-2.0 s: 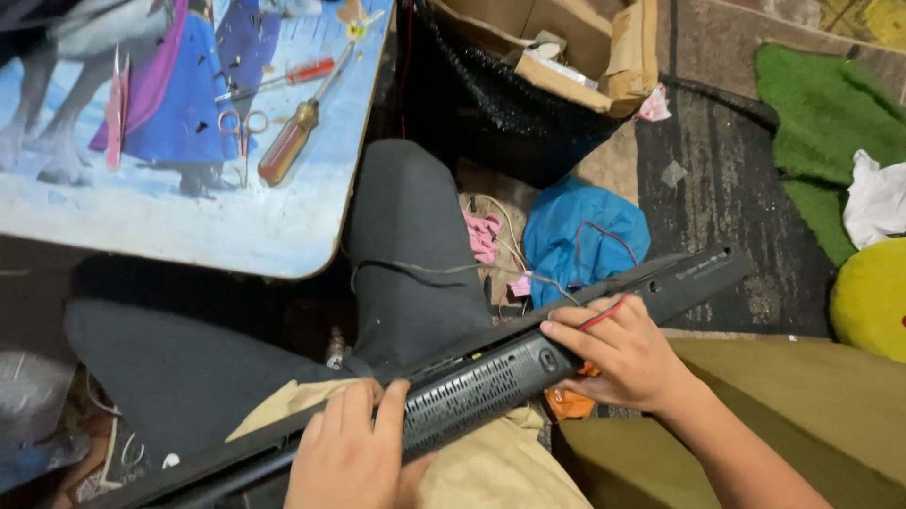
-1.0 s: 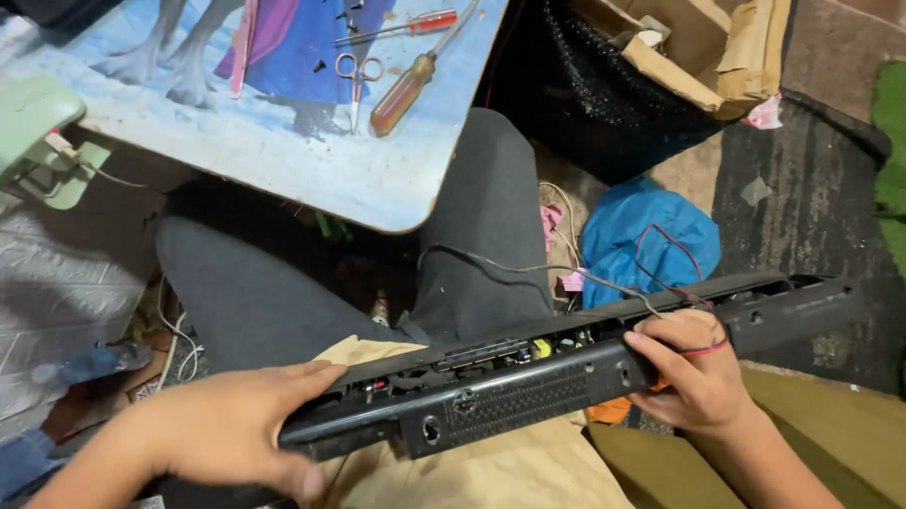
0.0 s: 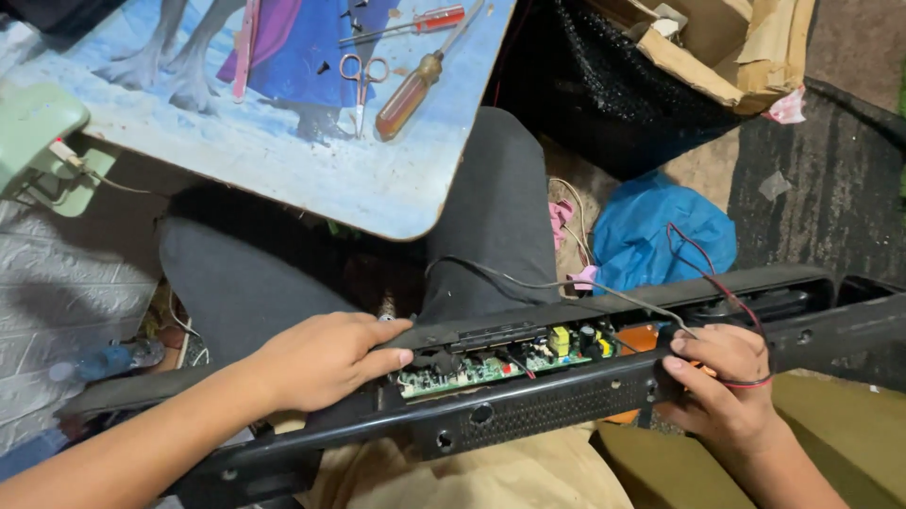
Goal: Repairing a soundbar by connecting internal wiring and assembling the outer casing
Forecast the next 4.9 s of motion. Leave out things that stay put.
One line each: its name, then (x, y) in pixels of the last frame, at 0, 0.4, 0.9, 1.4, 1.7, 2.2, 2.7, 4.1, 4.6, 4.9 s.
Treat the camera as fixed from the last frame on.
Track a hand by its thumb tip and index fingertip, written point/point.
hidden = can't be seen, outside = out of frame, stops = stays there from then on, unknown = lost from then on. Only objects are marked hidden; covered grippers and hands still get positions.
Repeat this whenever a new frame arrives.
long black soundbar: (481, 379) (474, 376) (465, 378) (462, 340) (456, 319) (472, 350) (484, 386) (508, 383) (521, 372) (532, 364)
left hand: (405, 355)/(407, 322) (398, 367)/(394, 317) (369, 468)/(363, 325) (319, 414)/(308, 305) (322, 391)/(306, 262) (310, 438)/(289, 337) (276, 468)/(297, 406) (463, 394)/(482, 314) (478, 386)/(487, 303) (477, 372)/(487, 296)
right hand: (659, 395)/(671, 363) (653, 378)/(663, 350) (648, 379)/(661, 325) (628, 348)/(628, 275) (630, 328)/(614, 253) (642, 352)/(633, 285) (650, 373)/(644, 348) (605, 369)/(583, 375) (625, 393)/(593, 377) (629, 394)/(614, 332)

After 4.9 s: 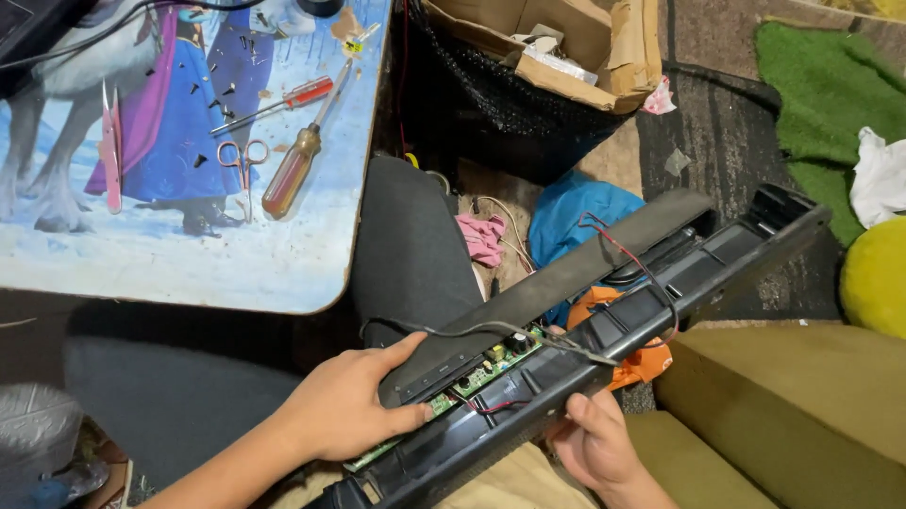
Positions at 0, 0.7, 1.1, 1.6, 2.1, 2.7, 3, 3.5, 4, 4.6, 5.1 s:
long black soundbar: (481, 389) (485, 383) (474, 381) (471, 377) (467, 377) (462, 376) (464, 370) (465, 368) (462, 364) (465, 366) (482, 356)
left hand: (427, 412)/(426, 332) (424, 409)/(426, 331) (423, 404)/(426, 328) (425, 396)/(422, 325) (423, 384)/(420, 326) (431, 454)/(421, 324) (436, 423)/(424, 327) (436, 394)/(436, 338) (440, 393)/(430, 322) (448, 402)/(450, 334) (469, 446)/(426, 332)
right hand: (573, 396)/(554, 336) (559, 393)/(533, 374) (544, 380)/(531, 378) (528, 367)/(507, 365) (526, 358)/(507, 364) (535, 350)/(523, 354) (534, 339)/(524, 336) (531, 352)/(514, 335) (525, 346)/(517, 344) (508, 344)/(505, 314) (519, 373)/(508, 333)

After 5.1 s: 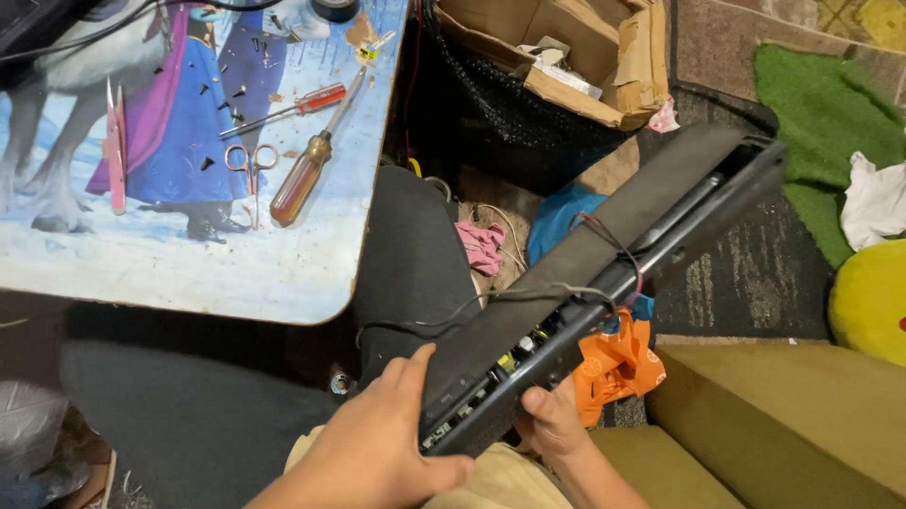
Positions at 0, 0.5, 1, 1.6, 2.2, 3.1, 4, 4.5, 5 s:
long black soundbar: (488, 370) (465, 377) (473, 391) (480, 362) (480, 352) (487, 361) (478, 360) stops
left hand: (475, 463)/(432, 344) (408, 422)/(458, 368) (417, 482)/(432, 356) (472, 449)/(445, 333) (467, 419)/(442, 328) (468, 409)/(438, 355) (452, 405)/(436, 323) (454, 401)/(435, 322) (450, 408)/(428, 330)
right hand: (525, 389)/(513, 347) (564, 388)/(529, 320) (522, 399)/(513, 347) (512, 378)/(500, 341) (554, 352)/(517, 303) (547, 370)/(516, 331) (536, 362)/(519, 346) (557, 366)/(547, 373) (556, 334)/(557, 325)

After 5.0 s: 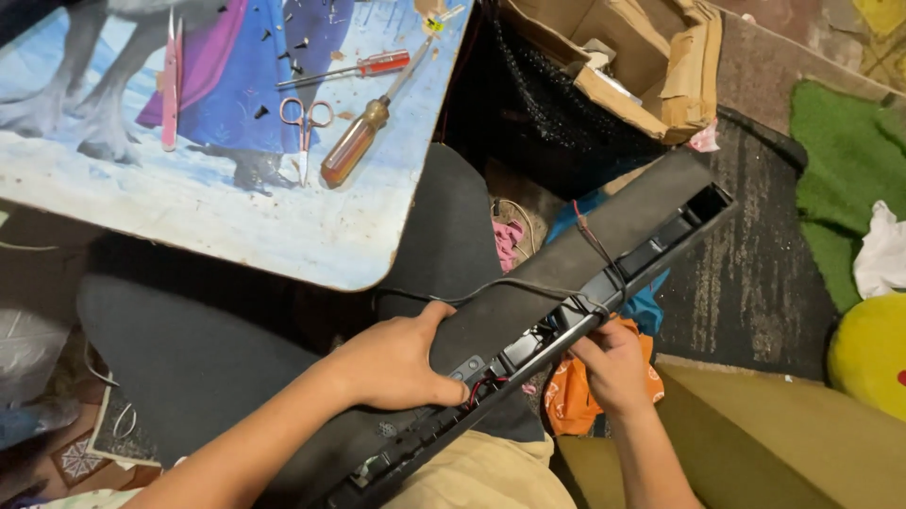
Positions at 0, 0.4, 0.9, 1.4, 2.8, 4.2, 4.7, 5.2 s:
long black soundbar: (488, 353) (491, 353) (498, 349) (505, 341) (493, 342) stops
left hand: (466, 396)/(447, 316) (466, 396)/(448, 319) (478, 397)/(459, 317) (484, 378)/(526, 342) (569, 402)/(540, 319) (563, 358)/(509, 320) (566, 371)/(513, 329) (560, 372)/(524, 355)
right hand: (567, 338)/(569, 328) (575, 332)/(580, 326) (578, 330)/(591, 319) (581, 325)/(591, 333) (561, 318)/(578, 299) (563, 323)/(574, 313) (568, 316)/(573, 318) (578, 316)/(587, 294)

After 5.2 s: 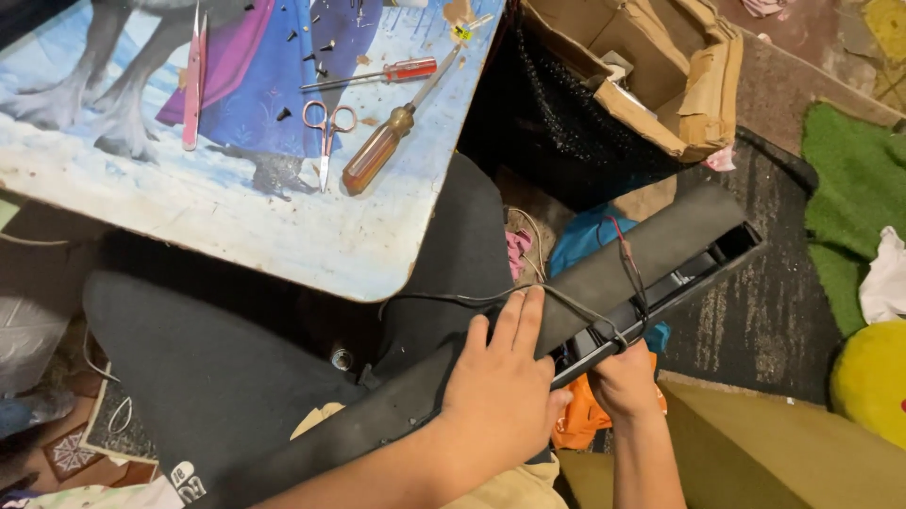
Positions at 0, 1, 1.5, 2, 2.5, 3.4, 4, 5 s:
left hand: (570, 393)/(533, 373) (565, 392)/(557, 364) (566, 392)/(555, 378) (564, 449)/(557, 349) (579, 450)/(549, 343) (585, 426)/(539, 348) (585, 399)/(555, 349) (585, 426)/(548, 346)
right hand: (588, 333)/(598, 311) (568, 335)/(597, 293) (572, 334)/(606, 287) (571, 335)/(589, 294) (586, 351)/(596, 355) (573, 338)/(591, 318) (574, 330)/(577, 318) (573, 326)/(581, 314)

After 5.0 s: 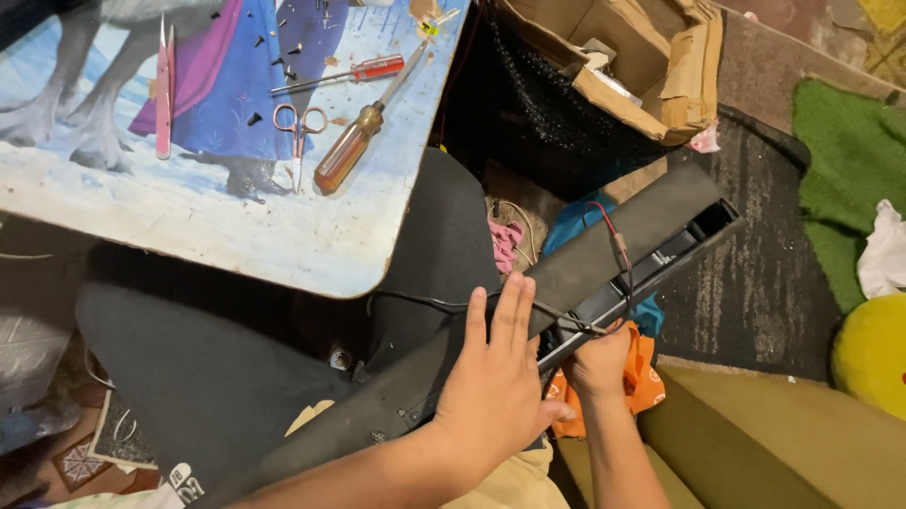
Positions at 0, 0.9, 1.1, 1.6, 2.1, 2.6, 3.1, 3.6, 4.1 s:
left hand: (574, 412)/(536, 335) (551, 383)/(515, 332) (554, 374)/(515, 333) (551, 375)/(519, 335) (559, 373)/(518, 347) (546, 350)/(530, 347) (555, 371)/(534, 344) (552, 375)/(548, 336) (517, 387)/(490, 304)
right hand: (562, 315)/(570, 302) (562, 312)/(567, 312) (560, 311)/(567, 321) (554, 309)/(560, 299) (561, 331)/(565, 296) (569, 371)/(555, 354) (566, 374)/(554, 369) (561, 348)/(545, 353) (576, 323)/(545, 306)

